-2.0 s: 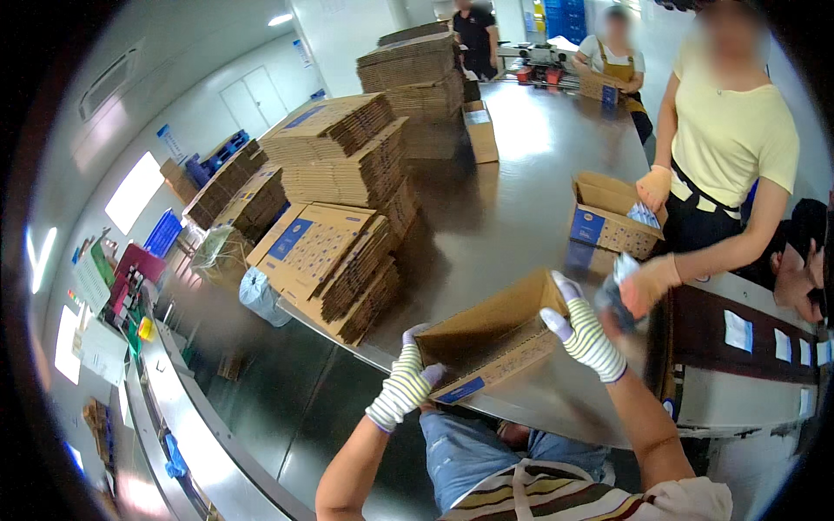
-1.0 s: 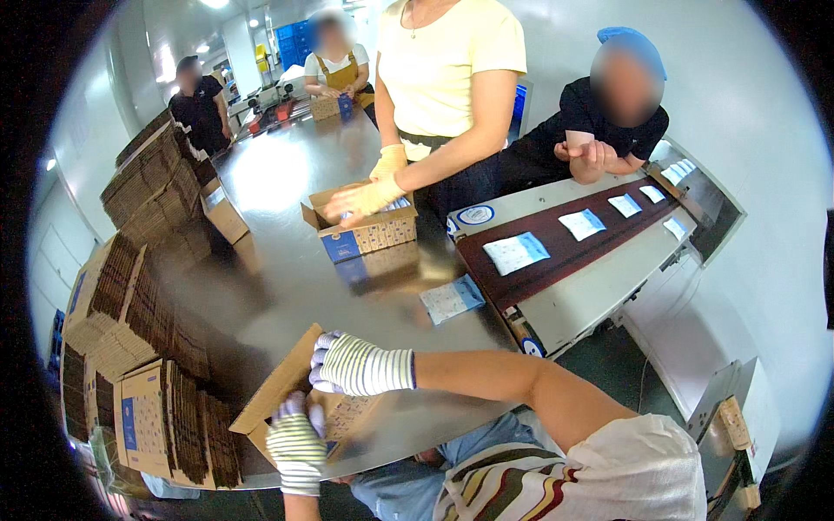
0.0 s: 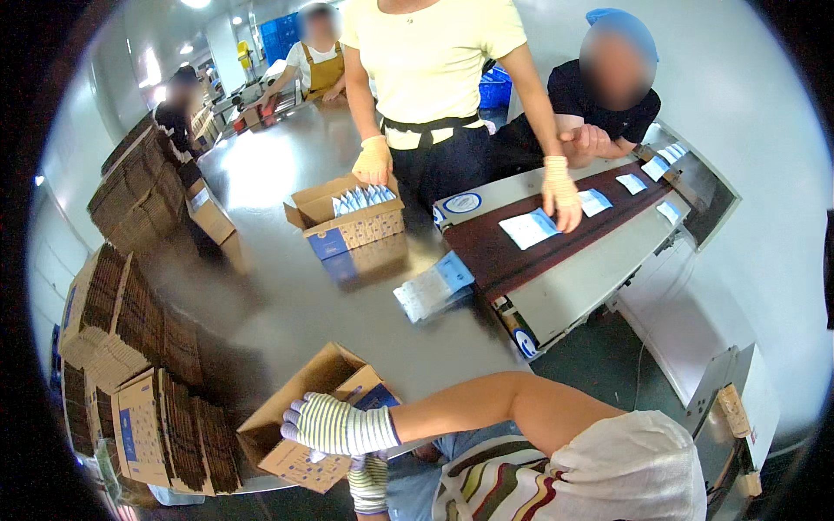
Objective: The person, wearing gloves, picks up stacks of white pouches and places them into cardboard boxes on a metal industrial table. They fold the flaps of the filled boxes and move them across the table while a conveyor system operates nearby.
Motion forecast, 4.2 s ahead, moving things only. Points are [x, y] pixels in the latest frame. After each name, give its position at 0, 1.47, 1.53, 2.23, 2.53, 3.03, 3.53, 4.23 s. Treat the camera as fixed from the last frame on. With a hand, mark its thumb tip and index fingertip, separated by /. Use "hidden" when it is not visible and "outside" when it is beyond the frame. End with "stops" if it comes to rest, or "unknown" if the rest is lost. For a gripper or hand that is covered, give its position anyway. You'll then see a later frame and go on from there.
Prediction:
brown cardboard box with blue label: [319, 417] [308, 389] [307, 389] [306, 388] stops
left hand: [353, 451]/[356, 433] [340, 446]/[330, 449] [339, 444]/[330, 448] [335, 447]/[331, 448] [335, 444]/[331, 448] [339, 442]/[332, 446] [332, 434]/[327, 442] [329, 440]/[325, 441]
right hand: [317, 460]/[288, 428] [297, 393]/[293, 391] [296, 392]/[290, 390] [296, 393]/[293, 392] [296, 391]/[290, 391] [296, 388]/[291, 387] [399, 369]/[392, 348] [458, 242]/[452, 232]

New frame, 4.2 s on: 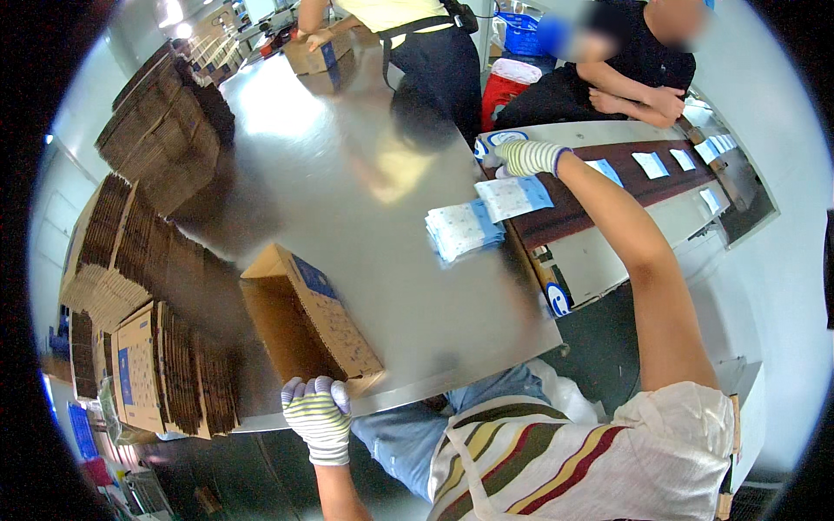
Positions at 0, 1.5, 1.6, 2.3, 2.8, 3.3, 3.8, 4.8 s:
stack of white and blue pouches: [464, 231] [297, 358] [311, 360] hidden hidden hidden hidden hidden
stack of white and blue pouches: hidden [475, 226] [475, 226] [475, 226] [475, 226] [475, 226] [434, 327] [265, 351]
left hand: [335, 382]/[329, 383] [306, 380]/[298, 362] [273, 325]/[272, 312] [326, 351]/[324, 342] [332, 353]/[319, 353] [331, 353]/[319, 349] [331, 353]/[319, 349] [345, 353]/[342, 354]
right hand: [499, 178]/[493, 167] [339, 359]/[299, 309] [339, 360]/[302, 313] [344, 369]/[342, 358] [422, 296]/[418, 271] [473, 195]/[457, 185] [447, 323]/[412, 288] [270, 321]/[269, 308]

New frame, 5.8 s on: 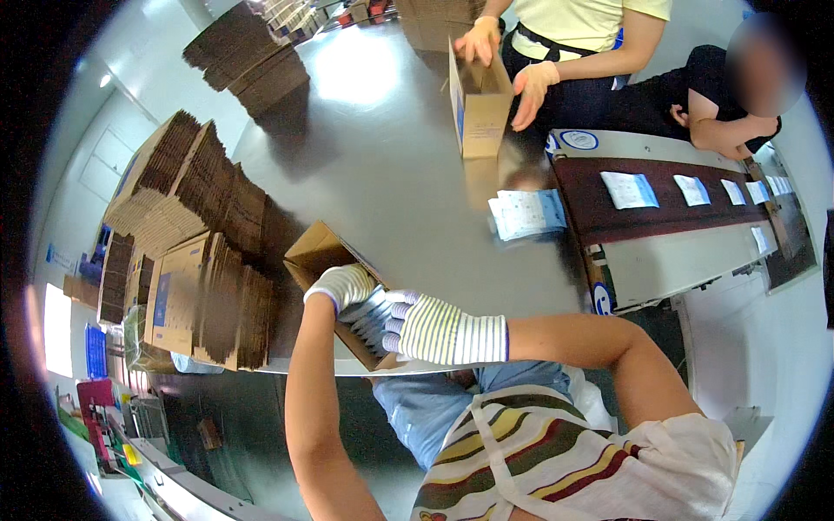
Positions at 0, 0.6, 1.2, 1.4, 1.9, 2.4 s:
brown cardboard box with blue label: [345, 297] [361, 292] [363, 288] [362, 291] [368, 282] [376, 290]
stack of white and blue pouches: [374, 333] [401, 328] [401, 328] [403, 327] [407, 325] [411, 326]
stack of white and blue pouches: [365, 314] [393, 310] [392, 311] [389, 313] stops
stack of white and blue pouches: [528, 214] [528, 214] [538, 217] [504, 269] [395, 220] [321, 256]
left hand: [383, 278]/[378, 281] [387, 295]/[371, 284] [393, 292]/[376, 280] [391, 292]/[376, 283] [397, 293]/[379, 282] [407, 287]/[389, 270]
right hand: [401, 335]/[398, 328] [529, 190]/[528, 175] [549, 219]/[536, 201] [520, 285]/[509, 248] [412, 253]/[395, 210] [356, 268]/[340, 227]

